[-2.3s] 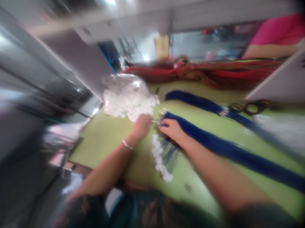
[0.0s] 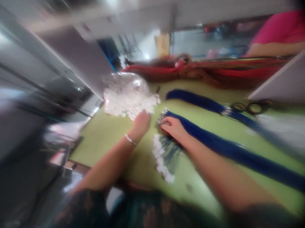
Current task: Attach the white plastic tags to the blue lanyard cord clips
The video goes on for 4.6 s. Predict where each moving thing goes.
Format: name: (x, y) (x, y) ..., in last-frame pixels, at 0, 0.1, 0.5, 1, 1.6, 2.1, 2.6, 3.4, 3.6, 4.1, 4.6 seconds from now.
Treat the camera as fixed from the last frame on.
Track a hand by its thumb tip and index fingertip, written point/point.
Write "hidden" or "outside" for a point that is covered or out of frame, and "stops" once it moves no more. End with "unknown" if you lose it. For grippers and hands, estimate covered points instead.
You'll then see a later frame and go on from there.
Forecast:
bunch of cord ends with white tags: (163, 160) (163, 160) (163, 160) (163, 160) (163, 160) (163, 160) (163, 160) (163, 160) (163, 160) (170, 171) (164, 163)
small white plastic tag: hidden hidden (145, 118) (158, 128) (157, 129) (158, 130) (157, 126) (158, 126) (159, 127) (163, 147) hidden
left hand: (149, 118)/(151, 120) (148, 119)/(150, 121) (145, 119)/(148, 120) (157, 127)/(158, 128) (158, 127)/(157, 130) (158, 128)/(158, 130) (157, 126)/(157, 125) (159, 128)/(156, 126) (158, 129)/(156, 127) (159, 143)/(161, 144) (147, 126)/(149, 126)

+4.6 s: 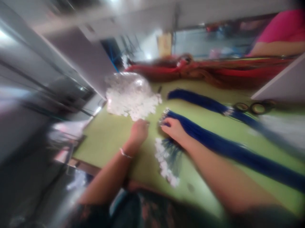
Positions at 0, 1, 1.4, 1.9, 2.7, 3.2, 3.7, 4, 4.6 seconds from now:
small white plastic tag: (148, 123) (157, 127) (159, 126) (159, 128) (158, 135) hidden hidden hidden hidden
left hand: (148, 125)/(150, 125) (158, 123)/(157, 128) (160, 125)/(160, 126) (160, 125)/(161, 127) (157, 130)/(157, 130) (140, 121)/(142, 123) (159, 124)/(160, 124) (160, 125)/(161, 125) (160, 125)/(159, 127)

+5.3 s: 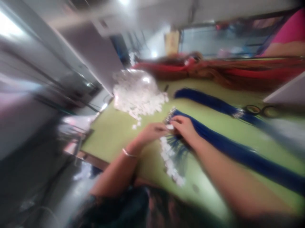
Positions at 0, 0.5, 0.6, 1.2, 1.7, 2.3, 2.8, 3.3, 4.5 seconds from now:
small white plastic tag: (170, 127) (163, 131) (163, 131) hidden hidden hidden hidden hidden hidden
small white plastic tag: hidden (145, 117) (155, 120) (165, 125) (165, 125) (161, 126) (163, 126) (166, 126) hidden
left hand: (163, 128)/(162, 130) (147, 119)/(148, 117) (154, 119)/(155, 117) (167, 125)/(166, 126) (166, 125)/(165, 128) (163, 121)/(162, 128) (164, 121)/(163, 128) (166, 125)/(166, 126) (141, 125)/(142, 125)
right hand: (171, 122)/(170, 123) (168, 127)/(166, 128) (169, 127)/(167, 128) (169, 127)/(170, 127) (170, 124)/(169, 126) (169, 126)/(170, 127) (169, 129)/(170, 130) (169, 127)/(169, 129) (169, 125)/(169, 125)

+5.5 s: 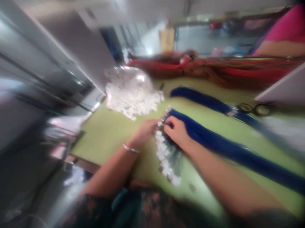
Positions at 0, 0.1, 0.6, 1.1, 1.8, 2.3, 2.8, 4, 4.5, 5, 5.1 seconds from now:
small white plastic tag: hidden hidden hidden hidden (135, 118) (149, 118) (161, 124) (161, 128) (161, 129) hidden hidden
left hand: (160, 121)/(162, 124) (161, 121)/(161, 125) (163, 122)/(162, 125) (163, 123)/(163, 127) (137, 119)/(138, 117) (151, 119)/(151, 118) (162, 125)/(161, 126) (161, 126)/(161, 125) (163, 130)/(162, 130) (141, 116)/(143, 113) (142, 117)/(144, 114)

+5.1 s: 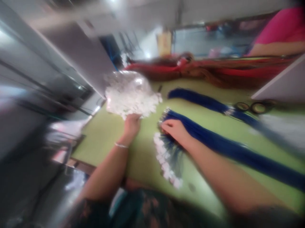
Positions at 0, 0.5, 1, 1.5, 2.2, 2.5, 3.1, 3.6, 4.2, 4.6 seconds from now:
bunch of cord ends with white tags: (166, 161) (166, 161) (166, 161) (166, 161) (166, 161) (172, 172) (168, 167) stops
small white plastic tag: (141, 117) (159, 123) (159, 126) (159, 127) (161, 131) (159, 146) hidden hidden hidden hidden
left hand: (141, 119)/(143, 116) (158, 121)/(159, 124) (160, 123)/(159, 127) (161, 123)/(160, 128) (161, 128)/(161, 132) (161, 137)/(158, 141) (161, 111)/(164, 113) (163, 132)/(161, 132) (147, 115)/(147, 113) (148, 116)/(150, 114)
right hand: (163, 127)/(162, 128) (165, 127)/(164, 129) (164, 129)/(164, 131) (164, 130)/(164, 131) (165, 131)/(165, 134) (165, 128)/(166, 125) (164, 125)/(164, 125) (166, 128)/(164, 126) (165, 123)/(164, 121) (166, 122)/(165, 123)

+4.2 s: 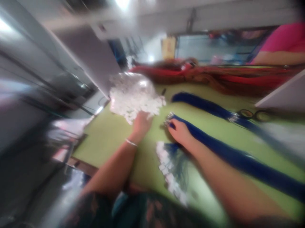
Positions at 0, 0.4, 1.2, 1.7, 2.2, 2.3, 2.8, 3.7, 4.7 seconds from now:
small white plastic tag: hidden hidden (164, 125) (164, 125) (164, 125) (165, 126) (167, 129) (162, 138) (162, 138)
small white plastic tag: hidden hidden hidden hidden hidden hidden hidden (151, 117) (166, 126)
left hand: (150, 117)/(150, 115) (151, 118)/(153, 117) (163, 126)/(163, 125) (164, 125)/(162, 125) (164, 127)/(163, 126) (165, 129)/(164, 127) (166, 132)/(165, 131) (153, 120)/(152, 118) (166, 128)/(163, 127)

